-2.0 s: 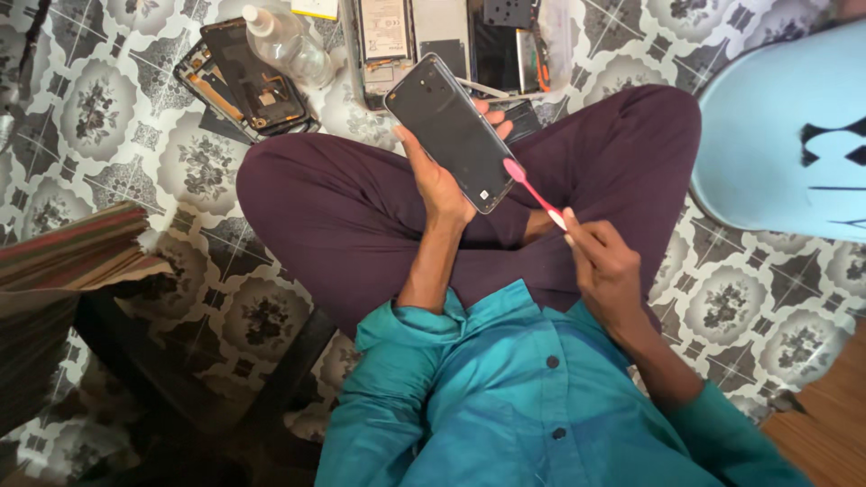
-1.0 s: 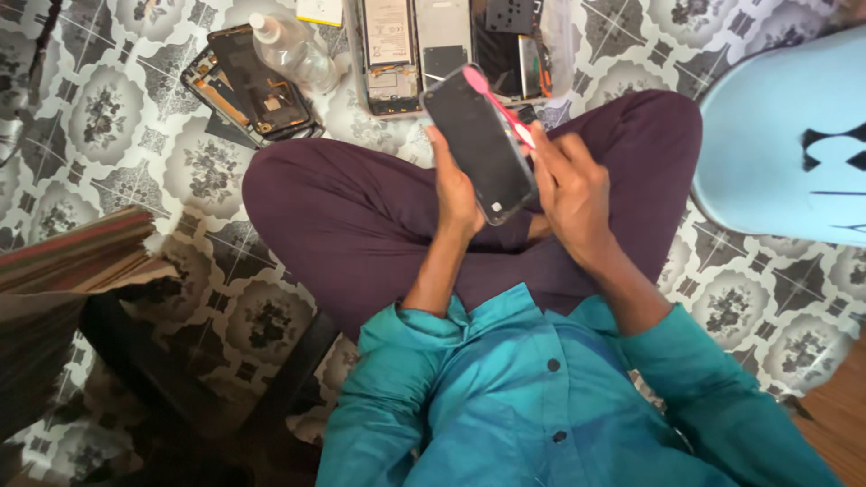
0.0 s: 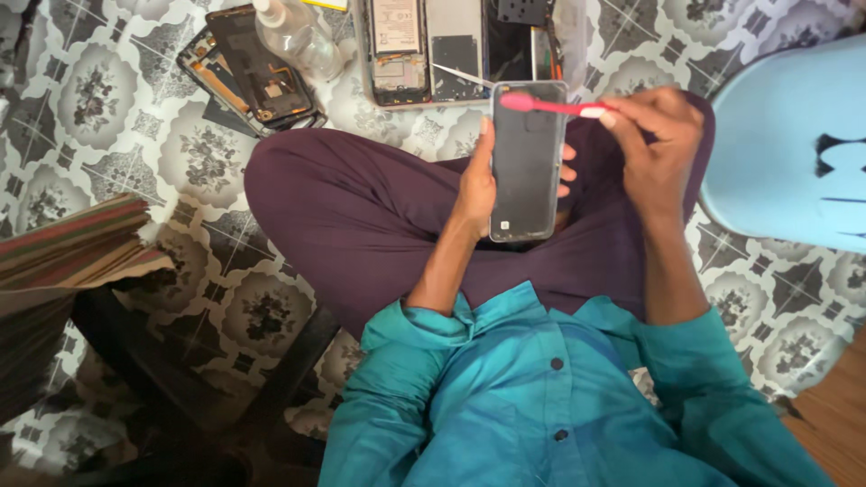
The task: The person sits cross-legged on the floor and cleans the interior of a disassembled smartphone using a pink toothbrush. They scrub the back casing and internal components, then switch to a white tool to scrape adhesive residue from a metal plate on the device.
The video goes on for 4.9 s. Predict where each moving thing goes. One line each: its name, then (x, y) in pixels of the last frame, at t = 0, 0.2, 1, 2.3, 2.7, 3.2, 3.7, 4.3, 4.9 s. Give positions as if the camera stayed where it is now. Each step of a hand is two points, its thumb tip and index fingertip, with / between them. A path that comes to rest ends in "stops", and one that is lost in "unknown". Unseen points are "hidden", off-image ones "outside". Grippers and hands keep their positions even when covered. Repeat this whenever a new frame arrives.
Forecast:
black smartphone back casing: (526, 162) (523, 164) (529, 164) (533, 166) (530, 163) (510, 147) (502, 146) (502, 146) (492, 146)
pink toothbrush: (563, 108) (562, 109) (602, 104) (574, 113) (565, 117) (511, 163) (503, 150) (501, 143) (494, 176)
left hand: (480, 121)/(558, 136) (478, 125)/(556, 138) (483, 123)/(562, 145) (486, 128)/(563, 144) (484, 128)/(561, 143) (457, 124)/(541, 122) (451, 129)/(532, 122) (452, 131)/(529, 116) (439, 133)/(513, 111)
right hand: (604, 113)/(608, 97) (606, 115)/(610, 105) (641, 114)/(648, 99) (617, 127)/(622, 116) (604, 131)/(607, 117) (538, 194)/(529, 175) (528, 188)/(524, 167) (525, 178)/(527, 155) (517, 210)/(514, 192)

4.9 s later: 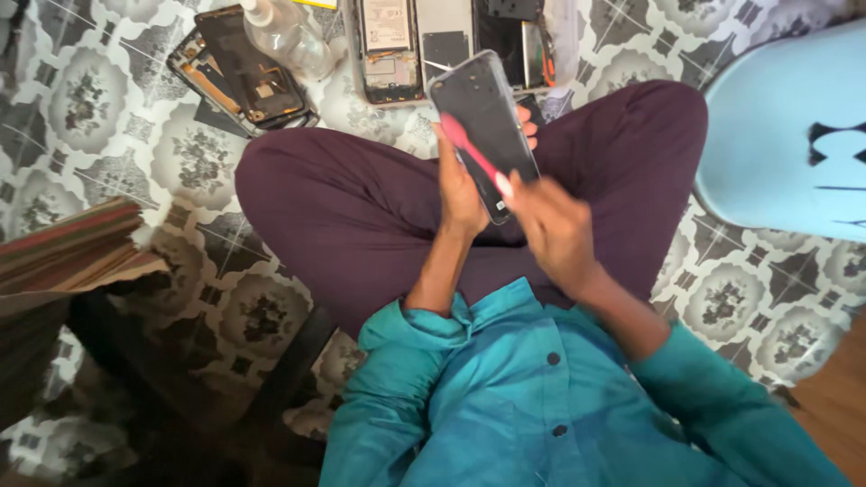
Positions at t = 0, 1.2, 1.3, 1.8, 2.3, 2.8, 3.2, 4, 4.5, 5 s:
black smartphone back casing: (484, 137) (469, 127) (475, 128) (483, 134) (473, 127) (474, 129) (471, 122) (505, 141) (501, 137) (507, 141)
pink toothbrush: (487, 166) (559, 198) (561, 195) (540, 208) (571, 186) (544, 169) (556, 199) (540, 115) (540, 138) (538, 136)
left hand: (430, 124)/(505, 100) (413, 122)/(489, 92) (419, 120)/(496, 93) (427, 120)/(511, 104) (419, 117)/(495, 91) (420, 124)/(492, 93) (416, 121)/(489, 86) (453, 129)/(517, 110) (444, 127)/(524, 108) (459, 128)/(527, 122)
right hand: (511, 201)/(507, 183) (590, 211)/(588, 191) (592, 201)/(588, 181) (573, 206)/(567, 188) (601, 187)/(599, 167) (563, 196)/(567, 178) (567, 224)/(572, 206) (560, 146)/(563, 127) (559, 174)/(559, 153) (559, 173)/(547, 171)

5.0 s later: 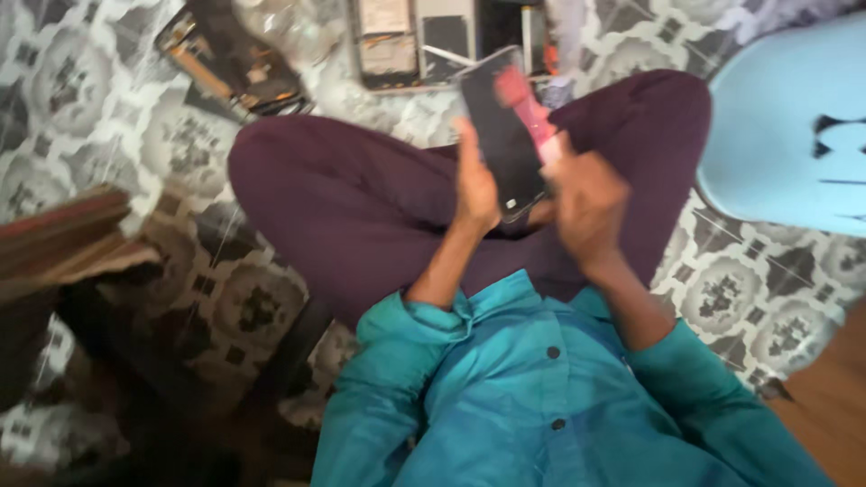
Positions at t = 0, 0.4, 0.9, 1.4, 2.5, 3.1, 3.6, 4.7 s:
black smartphone back casing: (505, 134) (504, 134) (504, 133) (509, 135) (495, 135) (492, 130) (481, 126) (470, 123)
pink toothbrush: (536, 129) (519, 138) (535, 115) (538, 115) (534, 155) (546, 150) (539, 177) (539, 207)
left hand: (456, 122)/(525, 114) (452, 123)/(523, 108) (451, 126)/(527, 107) (457, 123)/(536, 104) (445, 124)/(519, 101) (436, 123)/(516, 105) (426, 119)/(505, 94) (413, 121)/(494, 87)
right hand: (558, 167)/(545, 165) (539, 179)/(527, 171) (552, 154)/(544, 140) (552, 154)/(550, 129) (538, 192)/(545, 186) (564, 183)/(564, 159) (561, 203)/(554, 201) (556, 234)/(554, 232)

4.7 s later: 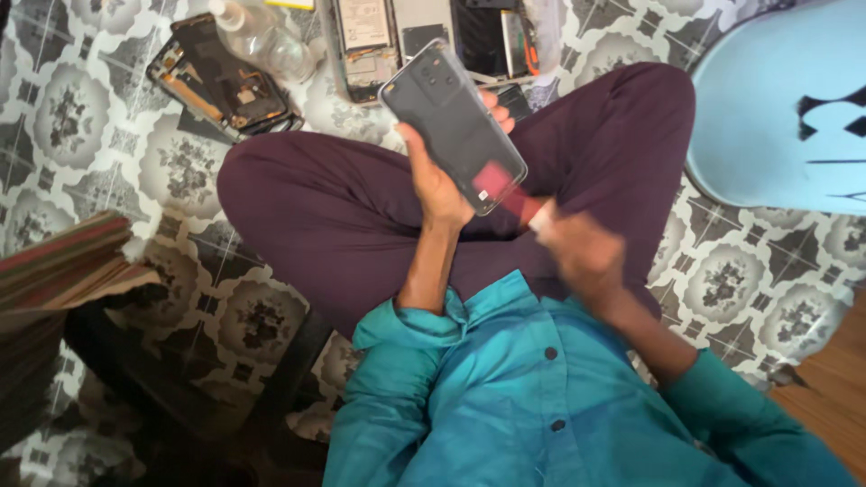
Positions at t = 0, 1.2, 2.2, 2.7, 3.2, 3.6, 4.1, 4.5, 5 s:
black smartphone back casing: (453, 127) (444, 126) (443, 125) (454, 120) (447, 125) (458, 129) (476, 139) stops
pink toothbrush: (526, 207) (530, 207) (520, 219) (518, 231) (512, 233) (497, 211) (469, 132) (488, 131) (507, 125)
left hand: (397, 128)/(474, 91) (386, 133)/(455, 91) (376, 137)/(451, 95) (390, 125)/(463, 87) (386, 131)/(457, 92) (400, 132)/(472, 92) (427, 138)/(501, 117) (433, 137)/(479, 105) (439, 133)/(486, 106)
right hand: (545, 233)/(543, 230) (556, 234)/(549, 229) (542, 240)/(536, 235) (530, 250)/(529, 224) (526, 252)/(521, 227) (511, 236)/(508, 209) (495, 165)/(491, 133) (512, 161)/(509, 148) (531, 159)/(529, 127)

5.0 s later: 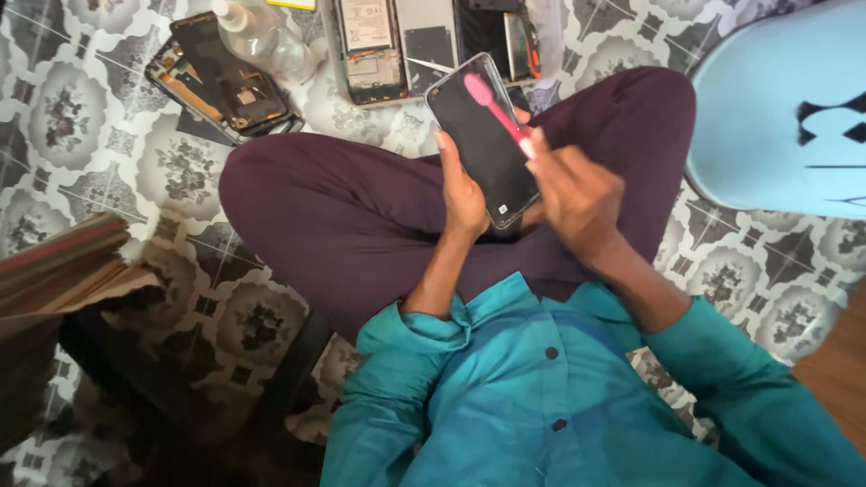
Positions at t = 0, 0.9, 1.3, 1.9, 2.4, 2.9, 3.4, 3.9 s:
pink toothbrush: (513, 130) (514, 114) (538, 171) (546, 201) (542, 185) (586, 182) (550, 201) (580, 181)
left hand: (443, 137)/(491, 110) (436, 135)/(501, 112) (430, 136)/(499, 102) (426, 138)/(492, 100) (424, 136)/(495, 107) (425, 138)/(502, 105) (435, 137)/(513, 109) (423, 137)/(502, 108)
right hand: (536, 164)/(535, 133) (537, 151)/(538, 121) (551, 200)/(554, 175) (559, 226)/(562, 203) (554, 212)/(555, 188) (616, 192)/(610, 170) (586, 198)/(570, 185) (612, 174)/(600, 159)

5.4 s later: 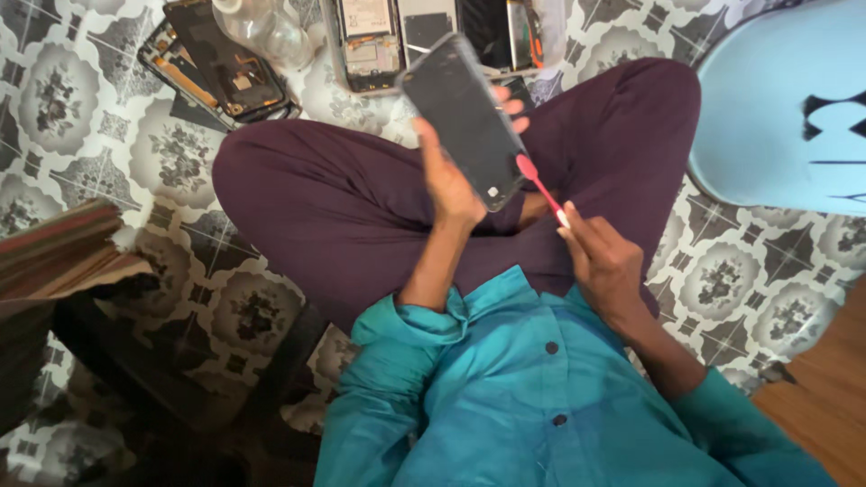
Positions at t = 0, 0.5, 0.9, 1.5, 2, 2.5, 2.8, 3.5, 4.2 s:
black smartphone back casing: (463, 122) (469, 121) (486, 135) (501, 138) (493, 129) (498, 136) (491, 133) (488, 134) (471, 120)
pink toothbrush: (551, 202) (552, 198) (528, 121) (548, 102) (478, 142) (514, 127) (504, 144) (515, 154) (524, 232)
left hand: (412, 124)/(481, 85) (420, 124)/(490, 88) (434, 125)/(506, 98) (449, 123)/(523, 102) (444, 126)/(520, 106) (442, 125)/(519, 104) (441, 125)/(514, 104) (437, 126)/(513, 99) (413, 123)/(486, 87)
right hand: (560, 226)/(563, 199) (560, 222)/(565, 195) (548, 163)/(549, 132) (567, 133)/(571, 103) (497, 185)/(497, 155) (529, 163)/(525, 147) (526, 176)/(525, 159) (533, 191)/(524, 184) (537, 255)/(538, 229)

